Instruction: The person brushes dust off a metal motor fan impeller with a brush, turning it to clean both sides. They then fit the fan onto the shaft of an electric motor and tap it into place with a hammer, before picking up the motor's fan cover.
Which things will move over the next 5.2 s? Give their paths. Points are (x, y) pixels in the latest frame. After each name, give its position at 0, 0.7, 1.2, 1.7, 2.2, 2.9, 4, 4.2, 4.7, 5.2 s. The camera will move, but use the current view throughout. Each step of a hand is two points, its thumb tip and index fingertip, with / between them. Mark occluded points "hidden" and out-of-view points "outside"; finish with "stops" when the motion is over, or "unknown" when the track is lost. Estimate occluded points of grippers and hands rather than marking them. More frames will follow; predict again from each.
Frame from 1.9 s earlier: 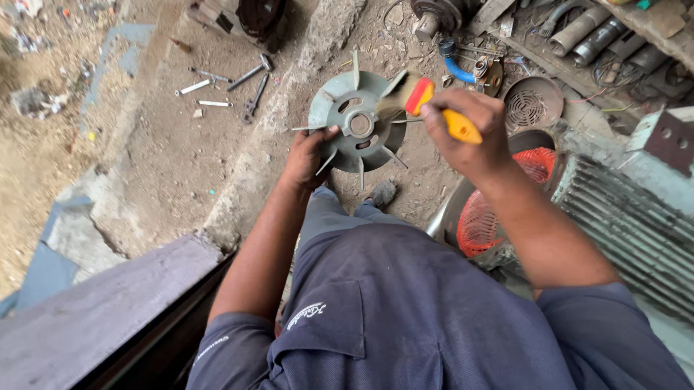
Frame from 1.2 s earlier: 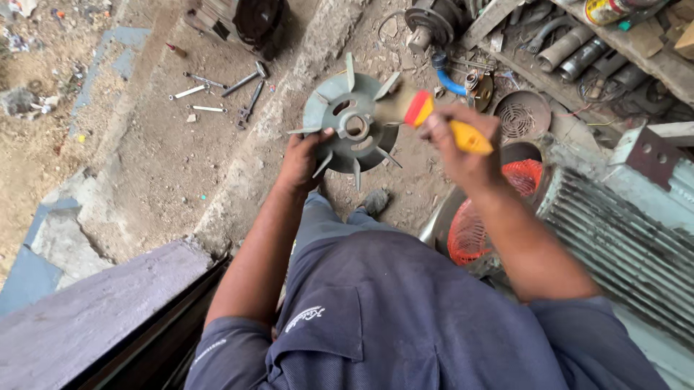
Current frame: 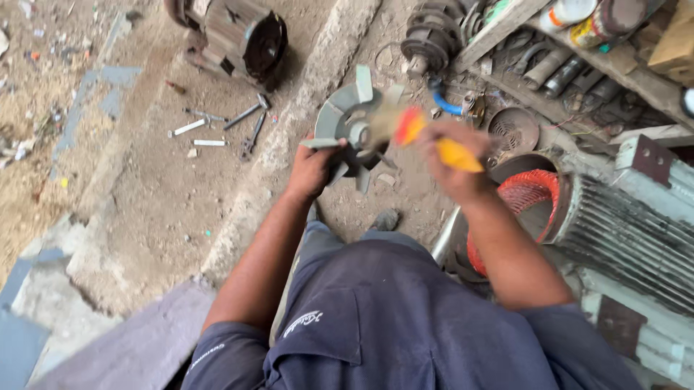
grey-green metal fan impeller: (356, 130) (313, 144) (315, 135) (327, 138) (360, 133) (323, 121) (296, 133) (283, 125) (263, 101) (257, 88)
yellow-handled paintbrush with red band: (419, 132) (306, 135) (331, 79) (390, 113) (430, 103) (459, 116) (312, 111) (305, 122) (299, 113) (305, 144)
left hand: (343, 144)/(344, 139) (303, 146)/(312, 132) (301, 138)/(309, 125) (313, 170)/(342, 151) (324, 188)/(324, 146) (262, 128)/(310, 116) (229, 111)/(290, 117) (216, 104)/(277, 107) (199, 88)/(249, 80) (203, 95)/(236, 73)
right hand: (427, 139)/(429, 138) (315, 135)/(317, 127) (326, 103)/(334, 90) (370, 144)/(384, 127) (412, 135)/(431, 113) (494, 124)/(479, 111) (315, 128)/(314, 124) (308, 134)/(306, 127) (309, 120)/(309, 112) (313, 136)/(315, 131)

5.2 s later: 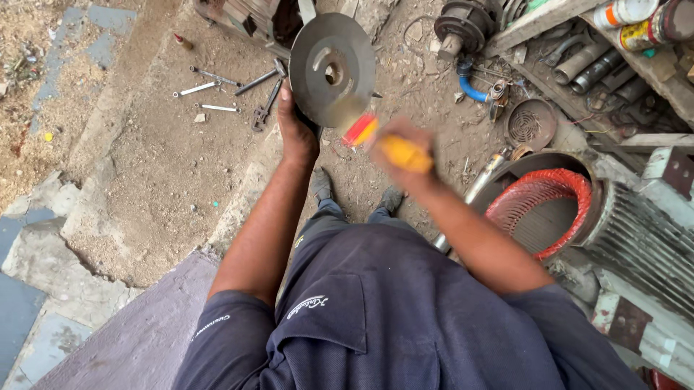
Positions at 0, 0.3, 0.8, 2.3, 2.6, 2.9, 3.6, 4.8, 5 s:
grey-green metal fan impeller: (332, 71) (330, 68) (322, 68) (412, 68) (486, 40) (474, 45) (395, 78) (308, 45) (298, 65)
yellow-handled paintbrush with red band: (374, 138) (367, 141) (389, 102) (442, 99) (516, 88) outside outside hidden hidden
left hand: (278, 77)/(306, 51) (278, 75)/(300, 46) (267, 72)/(299, 50) (362, 49)/(394, 53) (448, 15)/(463, 23) (455, 21)/(460, 21) (378, 50)/(381, 51) (233, 40)/(250, 52) (255, 29)/(266, 46)
right hand: (384, 130)/(388, 125) (373, 142)/(378, 139) (382, 106)/(386, 106) (448, 108)/(454, 95) (525, 95)/(528, 87) outside outside (319, 51)/(314, 16) (322, 69)/(305, 49)

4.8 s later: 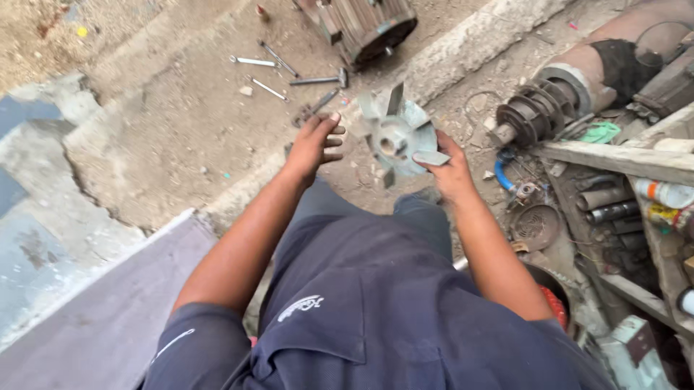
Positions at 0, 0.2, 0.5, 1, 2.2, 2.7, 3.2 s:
grey-green metal fan impeller: (399, 140) (380, 146) (392, 123) (445, 64) (298, 61) (342, 98) (348, 73)
left hand: (339, 111)/(343, 112) (358, 102)/(356, 106) (368, 98)/(359, 111) (394, 46)/(405, 9) (262, 27)/(280, 52) (320, 77)/(331, 77) (327, 58)/(351, 63)
right hand: (407, 152)/(416, 118) (400, 162)/(393, 138) (421, 140)/(408, 118) (459, 96)/(499, 67) (299, 75)/(323, 86) (330, 103)/(359, 111) (340, 68)/(361, 78)

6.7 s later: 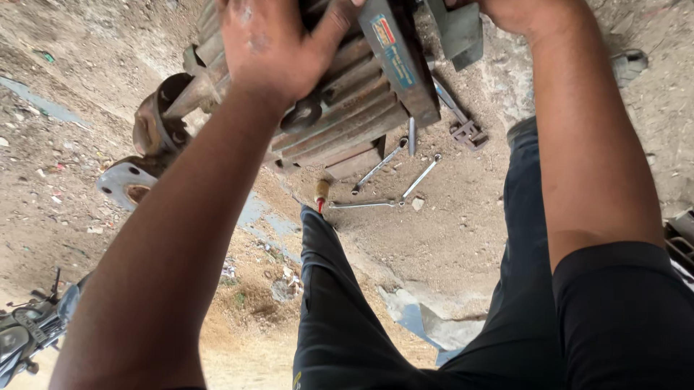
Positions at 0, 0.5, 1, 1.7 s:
metal-handled hammer: (412, 132) (412, 132) (425, 92) (579, 44)

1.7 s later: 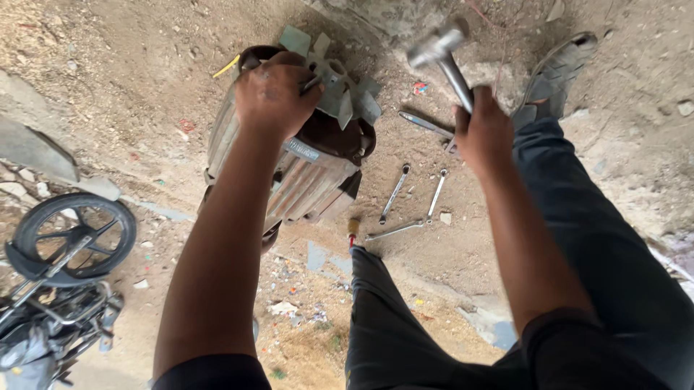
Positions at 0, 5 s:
metal-handled hammer: (454, 78) (385, 98)
right hand: (449, 104)/(465, 98) (447, 47)/(450, 77)

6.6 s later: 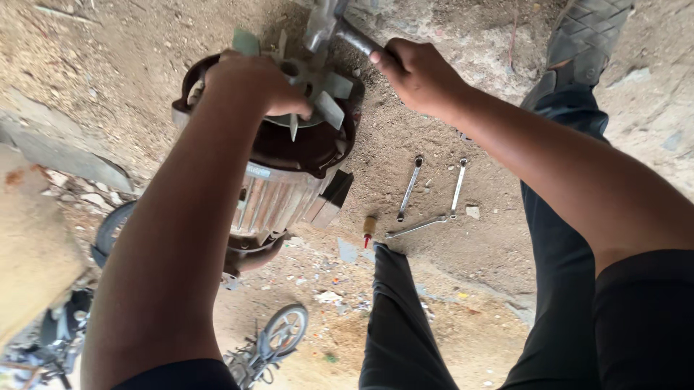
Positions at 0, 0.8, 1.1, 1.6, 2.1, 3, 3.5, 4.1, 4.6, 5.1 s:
metal-handled hammer: (354, 38) (343, 34) (330, 59) (331, 62) (333, 65) (329, 69) (338, 54) (350, 32) (328, 48) (328, 58)
left hand: (307, 118)/(270, 69) (302, 117)/(268, 84) (304, 117)/(274, 89) (299, 124)/(269, 82) (301, 117)/(272, 88) (295, 116)/(261, 85) (292, 119)/(265, 85) (305, 118)/(242, 57) (294, 131)/(251, 87) (296, 130)/(259, 80)
right hand: (376, 60)/(386, 73) (357, 44)/(366, 69) (355, 69)/(367, 85) (369, 47)/(369, 39) (357, 79)/(371, 97) (356, 89)/(368, 102) (383, 51)/(392, 58) (365, 41)/(359, 36) (341, 59)/(358, 81) (332, 65)/(351, 82)

